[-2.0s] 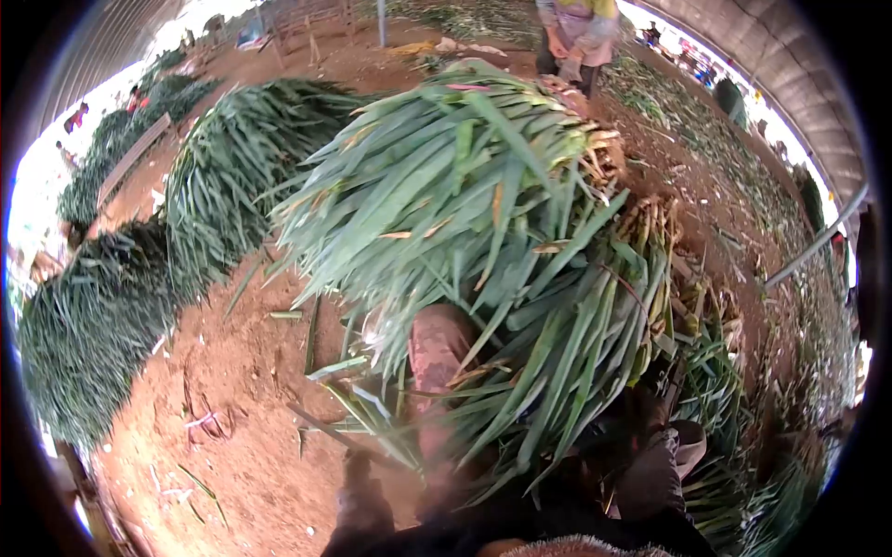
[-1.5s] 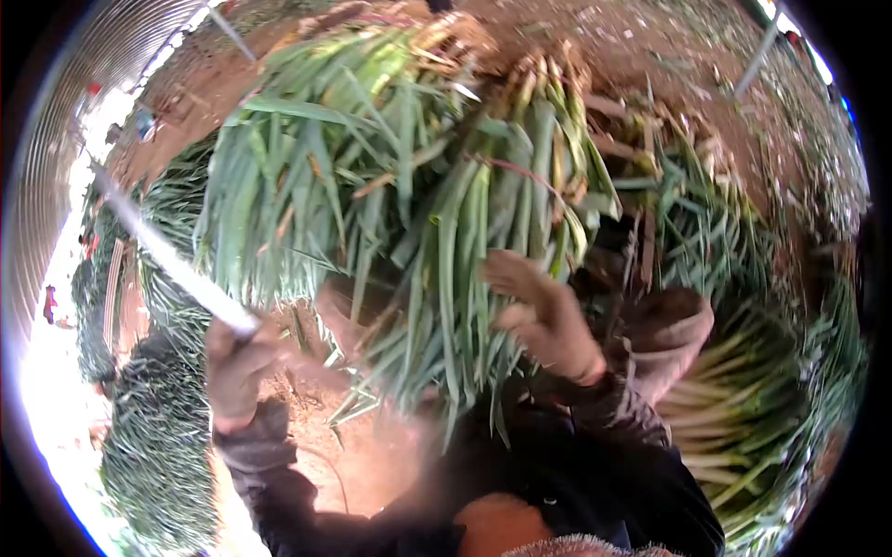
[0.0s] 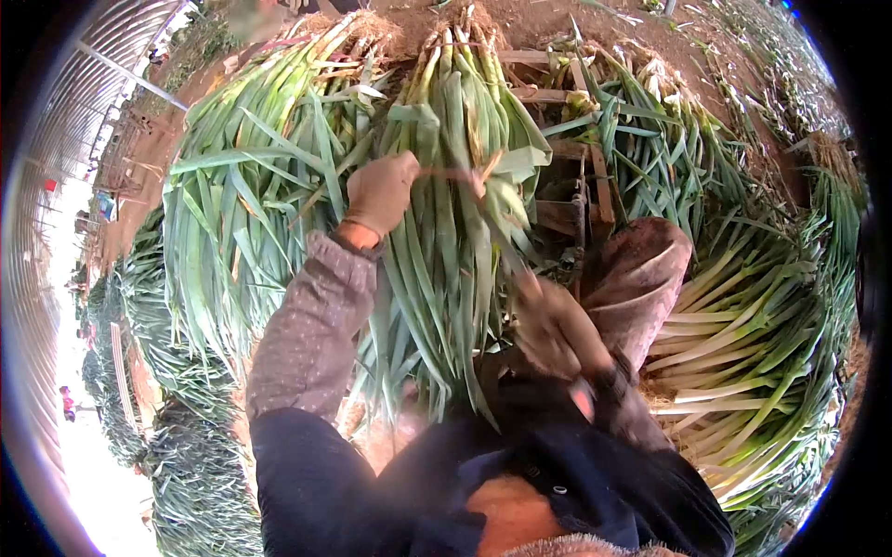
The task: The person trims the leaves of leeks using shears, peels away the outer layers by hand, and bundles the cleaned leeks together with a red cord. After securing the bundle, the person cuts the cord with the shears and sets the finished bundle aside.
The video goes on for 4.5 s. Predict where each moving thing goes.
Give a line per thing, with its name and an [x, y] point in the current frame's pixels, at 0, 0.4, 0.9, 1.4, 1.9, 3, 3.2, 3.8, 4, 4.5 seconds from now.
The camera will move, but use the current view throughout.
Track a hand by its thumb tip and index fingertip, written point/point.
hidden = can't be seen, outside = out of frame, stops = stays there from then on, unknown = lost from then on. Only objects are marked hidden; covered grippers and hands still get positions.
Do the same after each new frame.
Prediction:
long knife: [505, 248] [598, 134] [508, 84] [493, 70] [487, 71] [229, 274] [229, 407] [309, 471] [368, 472] hidden
red cord: [446, 174] [262, 166] [320, 158] [320, 158] [320, 158] hidden hidden hidden hidden hidden
red cord: [457, 46] [457, 46] [470, 31] [474, 30] [469, 39] [410, 470] [338, 515] [273, 518] [273, 518] hidden
bundle of unpeeled leeks: [446, 216] [446, 216] [446, 216] [446, 216] [446, 216] [446, 216] [446, 216] [446, 216] [446, 216] [441, 192]
left hand: [418, 169]/[410, 172] [141, 77]/[141, 75] [447, 33]/[444, 34] [457, 46]/[455, 28] [463, 41]/[453, 46] [440, 451]/[434, 448] [298, 522]/[286, 527] [340, 478]/[347, 459] [339, 470]/[330, 466] [505, 273]/[500, 210]
right hand: [524, 288]/[520, 299] [636, 245]/[617, 239] [525, 120]/[521, 134] [508, 104]/[504, 114] [512, 99]/[506, 106] [326, 328]/[329, 329] [308, 439]/[317, 440] [364, 482]/[348, 463] [354, 463]/[332, 434] [539, 189]/[545, 194]

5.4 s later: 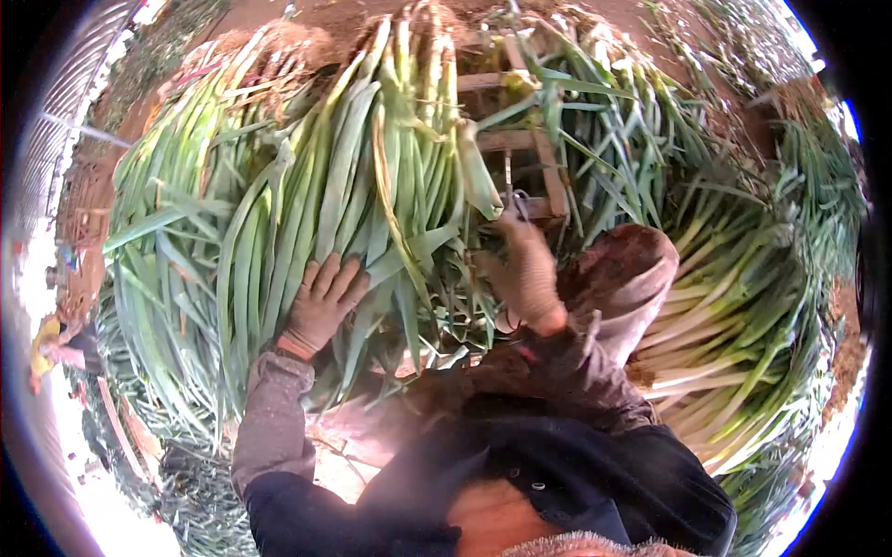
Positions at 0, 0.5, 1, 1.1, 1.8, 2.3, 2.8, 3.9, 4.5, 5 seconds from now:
metal air-nozzle peeling tool: [513, 199] [508, 256] [621, 181] [606, 165] [549, 225] [553, 281] [534, 275] [487, 151] [504, 116] [512, 187]
thick leek: hidden hidden hidden [492, 115] [458, 125] [503, 216] [492, 217] [476, 183] [507, 178] [541, 173]
left hand: [343, 298]/[362, 276] [524, 290]/[491, 251] [625, 260]/[618, 184] [579, 221]/[571, 162] [473, 156]/[455, 141] [501, 256]/[495, 234] [479, 256]/[486, 235] [468, 277]/[469, 269] [514, 279]/[510, 262] [450, 137]/[439, 120]
right hand: [482, 254]/[498, 222] [507, 300]/[521, 273] [587, 270]/[620, 203] [585, 253]/[608, 191] [546, 273]/[543, 248] [552, 337]/[548, 308] [532, 314]/[530, 288] [489, 183]/[496, 176] [495, 141]/[499, 148] [513, 226]/[509, 211]

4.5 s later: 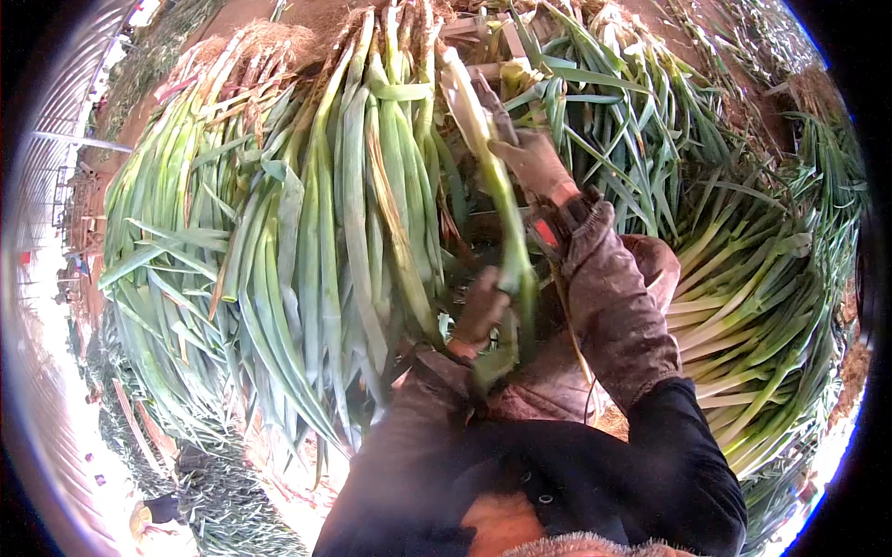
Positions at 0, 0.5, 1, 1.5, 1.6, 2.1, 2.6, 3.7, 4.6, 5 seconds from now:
metal air-nozzle peeling tool: [499, 118] [506, 205] [542, 294] [523, 266] [520, 258] [499, 191] [483, 121] [505, 142] [494, 218] [517, 238]
thick leek: [502, 195] [535, 202] stops
leek: hidden [432, 110] [485, 194] [478, 183] [477, 179] [480, 177] [479, 173] [492, 173] [523, 195] [523, 195]
thin leek: hidden hidden hidden hidden hidden hidden hidden hidden [404, 153] [414, 170]
left hand: [512, 299]/[508, 279] [440, 143]/[428, 124] [491, 234]/[474, 219] [485, 237]/[469, 225] [487, 237]/[469, 225] [488, 230]/[474, 222] [491, 236]/[472, 225] [504, 245]/[489, 226] [419, 140]/[374, 104] [414, 157]/[393, 139]
right hand: [489, 148]/[496, 154] [509, 249]/[505, 229] [546, 352]/[541, 324] [522, 311]/[522, 287] [519, 298]/[521, 277] [498, 233]/[508, 222] [488, 154]/[500, 151] [513, 179]/[525, 166] [505, 268]/[502, 242] [520, 299]/[516, 266]

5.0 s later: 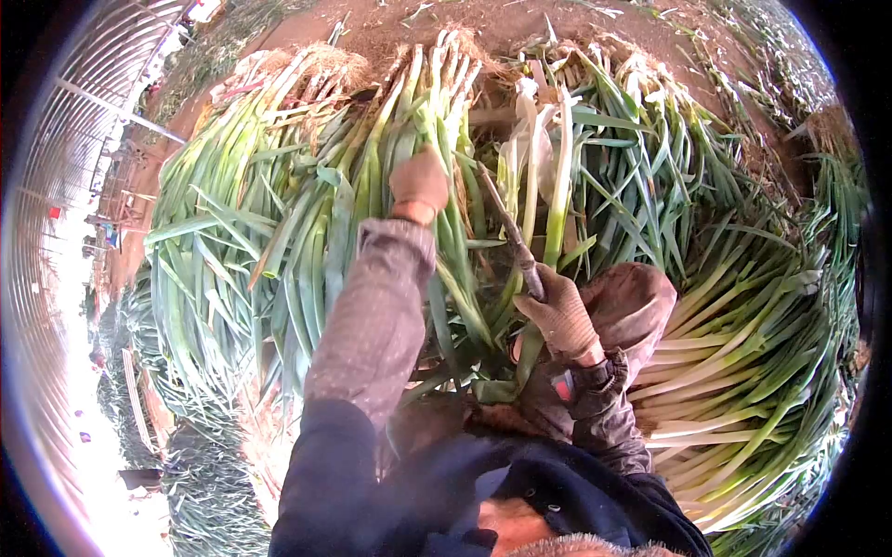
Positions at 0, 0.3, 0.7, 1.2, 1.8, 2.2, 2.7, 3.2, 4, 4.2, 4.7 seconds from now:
metal air-nozzle peeling tool: [520, 251] [523, 293] [514, 322] [509, 255] [507, 181] [500, 178] [503, 234] [501, 298] [471, 248] [456, 204] [449, 193]
thin leek: [440, 188] [495, 254] [485, 258] [486, 256] [490, 238] [486, 201] stops
leek: hidden hidden hidden hidden hidden hidden [387, 141] [437, 211] [435, 211] [435, 205] [442, 207]
left hand: [443, 180]/[427, 163] [490, 321]/[481, 304] [489, 316]/[475, 296] [488, 316]/[478, 289] [499, 317]/[492, 289] [489, 290]/[478, 260] [395, 169]/[376, 157] [446, 278]/[427, 240] [450, 288]/[418, 243] [451, 286]/[416, 243] [449, 247]/[426, 240]
right hand: [517, 303]/[517, 276] [526, 346]/[533, 316] [519, 367]/[530, 343] [510, 288]/[522, 274] [506, 210]/[519, 205] [512, 225]/[513, 211] [507, 281]/[509, 263] [506, 352]/[512, 319] [480, 288]/[488, 261] [468, 240]/[480, 229] [452, 229]/[478, 223]

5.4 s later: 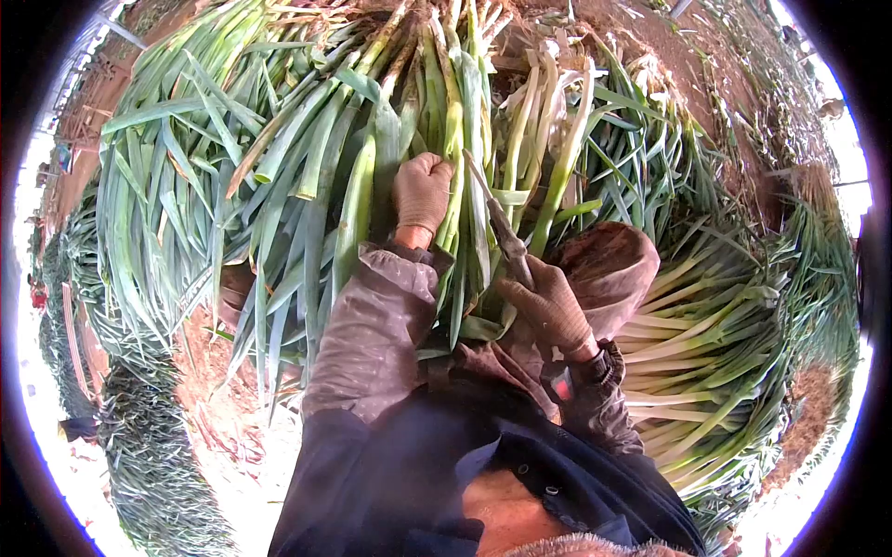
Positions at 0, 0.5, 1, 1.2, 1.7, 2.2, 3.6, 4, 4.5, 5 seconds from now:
metal air-nozzle peeling tool: [507, 237] [487, 154] [497, 115] [579, 150] [545, 160] [559, 157] [530, 99] [555, 140] [587, 149] [525, 180]
leek: [454, 153] [453, 142] [458, 145] [537, 188] [604, 216] stops
thin leek: hidden hidden hidden hidden [485, 70] [488, 60] [512, 138] [513, 136] [564, 205] hidden
left hand: [451, 163]/[443, 166] [464, 174]/[445, 175] [472, 189]/[468, 182] [527, 241]/[514, 234] [511, 102]/[489, 79] [492, 85]/[477, 73] [507, 194]/[499, 179] [523, 188]/[505, 172] [537, 208]/[526, 197] [452, 126]/[424, 108]
right hand: [499, 282]/[506, 277] [478, 187]/[496, 190] [491, 148]/[507, 158] [562, 189]/[561, 191] [537, 200]/[544, 203] [550, 195]/[551, 198] [521, 125]/[532, 129] [548, 159]/[555, 168] [569, 180]/[569, 181] [520, 217]/[520, 209]

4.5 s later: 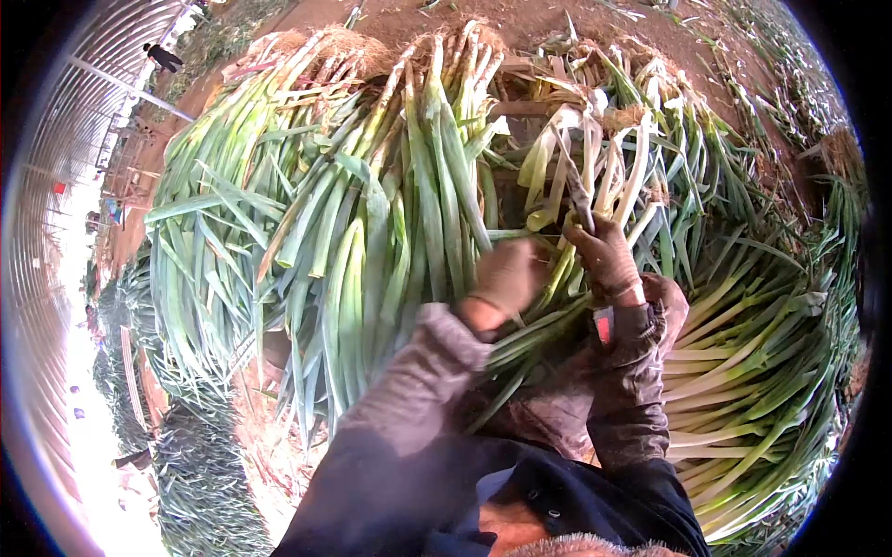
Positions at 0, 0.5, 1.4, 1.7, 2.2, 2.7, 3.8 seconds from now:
metal air-nozzle peeling tool: [578, 195] [509, 245] [559, 296] [552, 317] [540, 299] [543, 299] [558, 150]
leek: hidden [424, 150] [511, 208] [528, 232] [521, 220] [517, 223] [552, 232]
left hand: [536, 265]/[526, 255] [446, 195]/[420, 179] [523, 283]/[497, 261] [527, 274]/[514, 271] [522, 275]/[506, 280] [520, 270]/[503, 275] [549, 302]/[533, 299]
right hand: [562, 233]/[566, 232] [505, 283]/[510, 273] [545, 345]/[562, 320] [536, 355]/[550, 334] [528, 333]/[544, 323] [530, 329]/[548, 323] [536, 166]/[550, 175]

